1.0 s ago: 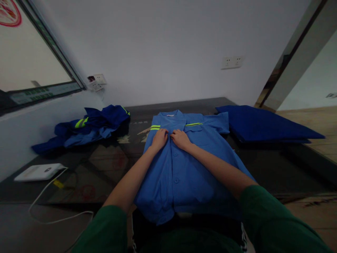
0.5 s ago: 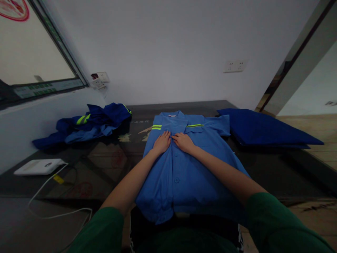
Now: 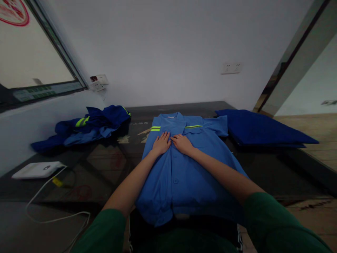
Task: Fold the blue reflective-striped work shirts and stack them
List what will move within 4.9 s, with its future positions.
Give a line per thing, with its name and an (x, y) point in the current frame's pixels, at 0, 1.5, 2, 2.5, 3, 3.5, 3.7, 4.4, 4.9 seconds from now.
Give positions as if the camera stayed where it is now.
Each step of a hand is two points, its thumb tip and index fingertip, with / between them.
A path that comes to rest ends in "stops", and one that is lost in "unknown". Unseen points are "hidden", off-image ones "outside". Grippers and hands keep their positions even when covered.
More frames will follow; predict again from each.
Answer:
light blue reflective-striped shirt: (185, 167) (189, 170) (189, 170) (192, 167) (175, 164) (173, 165) (172, 165) stops
right hand: (173, 142)/(170, 139) (249, 206)/(249, 211) (246, 218)/(244, 198) (236, 216)/(227, 186) (199, 237)/(174, 218) (204, 221)/(194, 205) (185, 231)/(169, 215) (175, 149)/(170, 150) (171, 137)/(170, 139)

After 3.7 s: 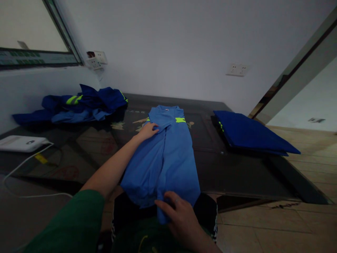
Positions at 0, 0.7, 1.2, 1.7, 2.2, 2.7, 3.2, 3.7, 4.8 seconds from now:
light blue reflective-striped shirt: (164, 156) (163, 159) (164, 159) (164, 160) (165, 159) (165, 159) (165, 161) (165, 149) (165, 147)
left hand: (158, 130)/(158, 127) (159, 131)/(165, 125) (155, 126)/(160, 123) (161, 129)/(167, 125) (162, 131)/(166, 132) (167, 135)/(167, 129) (170, 131)/(169, 130) (170, 136)/(171, 127) (169, 136)/(174, 128)
right hand: (169, 217)/(156, 201) (170, 141)/(165, 141) (167, 129)/(166, 131) (170, 125)/(167, 126) (168, 126)/(165, 125) (168, 127)/(168, 127) (173, 118)/(172, 119) (180, 110)/(179, 108) (182, 113)/(186, 111)

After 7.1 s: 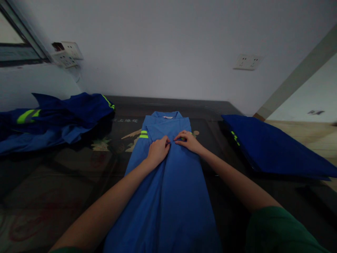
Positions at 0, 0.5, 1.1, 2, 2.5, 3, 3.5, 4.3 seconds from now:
light blue reflective-striped shirt: (164, 179) (165, 181) (165, 186) (165, 188) (164, 191) (165, 199) stops
left hand: (168, 144)/(170, 143) (169, 143)/(169, 146) (165, 153)/(168, 152) (168, 160)/(169, 153) (172, 166)/(172, 152) (173, 168)/(172, 152) (173, 168)/(173, 152) (172, 167)/(169, 149)
right hand: (175, 142)/(174, 141) (173, 142)/(172, 142) (170, 146)/(170, 146) (168, 145)/(170, 142) (173, 151)/(169, 143) (177, 144)/(180, 134) (172, 152)/(168, 145) (173, 155)/(169, 145)

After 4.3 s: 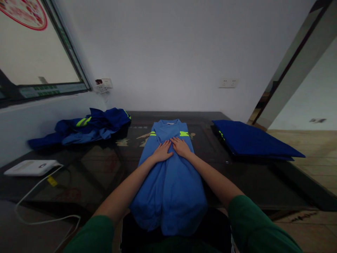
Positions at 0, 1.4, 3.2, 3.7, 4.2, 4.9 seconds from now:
light blue reflective-striped shirt: (170, 176) (174, 186) (178, 167) stops
left hand: (173, 152)/(171, 142) (141, 241)/(128, 213) (160, 135)/(158, 136) (154, 140)/(154, 141) (164, 139)/(165, 135) (169, 151)/(169, 144)
right hand: (174, 145)/(171, 139) (222, 235)/(221, 210) (194, 134)/(193, 135) (192, 138)/(194, 133) (183, 138)/(183, 133) (187, 147)/(185, 139)

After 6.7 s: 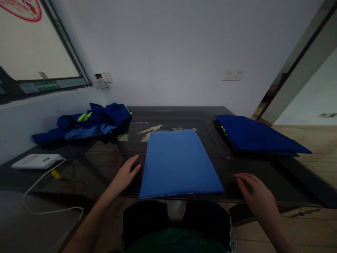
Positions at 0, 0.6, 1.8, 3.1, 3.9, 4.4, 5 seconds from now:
light blue reflective-striped shirt: (178, 163) (174, 164) (262, 121) (251, 137) (237, 129) stops
dark blue reflective-striped jacket: (94, 117) (94, 117) (94, 117) (94, 117) (101, 114) (104, 105) (107, 95)
left hand: (140, 164)/(141, 156) (156, 138)/(158, 138) (229, 100)/(232, 90) (224, 126)/(224, 121) (118, 129)/(119, 124) unknown
right hand: (236, 179)/(231, 177) (208, 174)/(207, 168) (315, 118)/(309, 109) (294, 141)/(294, 139) (215, 156)/(212, 148) unknown

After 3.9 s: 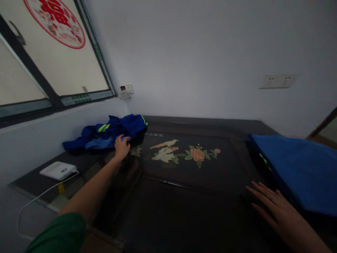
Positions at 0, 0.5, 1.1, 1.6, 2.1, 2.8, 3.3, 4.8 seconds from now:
dark blue reflective-striped jacket: (113, 129) (115, 121) (118, 110) (128, 114) hidden hidden outside (182, 116)

